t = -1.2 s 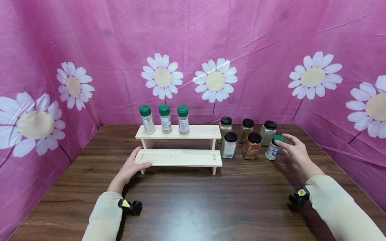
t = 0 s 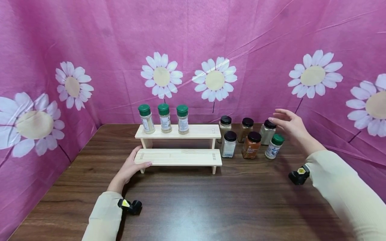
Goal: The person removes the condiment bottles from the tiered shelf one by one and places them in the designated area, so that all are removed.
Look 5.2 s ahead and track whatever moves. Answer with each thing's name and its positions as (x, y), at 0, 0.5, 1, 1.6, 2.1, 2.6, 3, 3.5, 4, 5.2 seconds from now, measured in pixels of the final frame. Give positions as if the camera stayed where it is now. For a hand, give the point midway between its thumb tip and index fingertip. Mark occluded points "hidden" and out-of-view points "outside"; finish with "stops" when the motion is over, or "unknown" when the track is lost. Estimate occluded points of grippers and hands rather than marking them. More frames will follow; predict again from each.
right hand: (278, 114) (263, 107) (246, 106) (229, 107) (215, 110) (202, 116) (195, 119) (187, 121) (184, 120) (190, 122)

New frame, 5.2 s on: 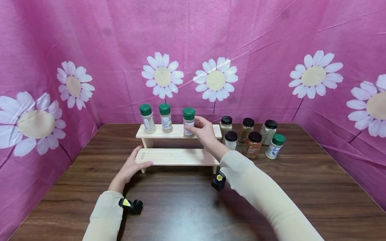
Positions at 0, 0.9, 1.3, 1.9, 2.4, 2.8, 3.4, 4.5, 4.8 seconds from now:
green-capped spice bottle: (189, 123) (199, 132) (206, 138) (219, 146) (229, 149) (234, 152) (234, 157) (233, 161) (233, 161)
right hand: (190, 122) (202, 132) (209, 140) (223, 147) (233, 150) (237, 154) (237, 158) (237, 163) (237, 162)

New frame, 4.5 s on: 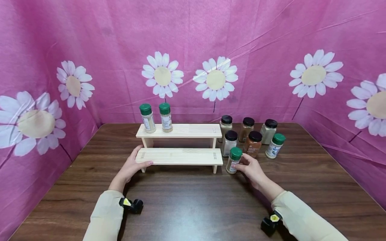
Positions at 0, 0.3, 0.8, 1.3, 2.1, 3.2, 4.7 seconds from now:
right hand: (237, 162) (237, 162) (237, 158) (237, 153) (235, 138) (219, 117) (182, 112)

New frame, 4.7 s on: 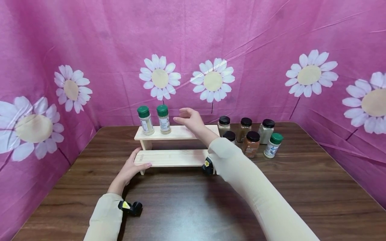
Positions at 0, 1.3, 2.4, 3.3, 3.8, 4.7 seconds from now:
green-capped spice bottle: (163, 119) (163, 119) (164, 123) (175, 134) (184, 142) (206, 156)
right hand: (179, 114) (164, 119) (165, 122) (175, 135) (185, 142) (209, 156)

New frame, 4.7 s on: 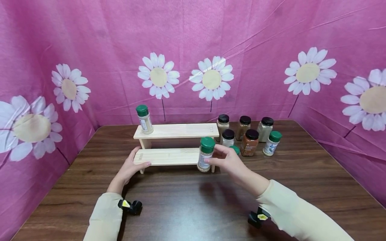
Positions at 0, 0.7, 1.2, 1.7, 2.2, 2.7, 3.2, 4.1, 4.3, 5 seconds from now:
green-capped spice bottle: (206, 155) (224, 166) (240, 169) (250, 165) (256, 161) stops
right hand: (208, 155) (227, 166) (244, 170) (254, 167) (260, 161) (261, 159) (260, 159) (261, 160) (261, 160) (265, 154)

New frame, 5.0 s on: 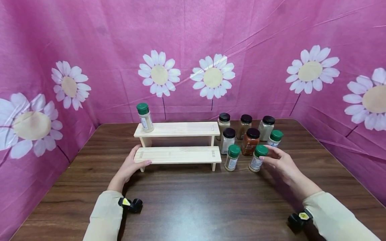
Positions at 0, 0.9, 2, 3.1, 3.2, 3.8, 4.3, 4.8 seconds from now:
right hand: (267, 153) (265, 132) (241, 112) (207, 107) (203, 107) (184, 106) (170, 111) (163, 116)

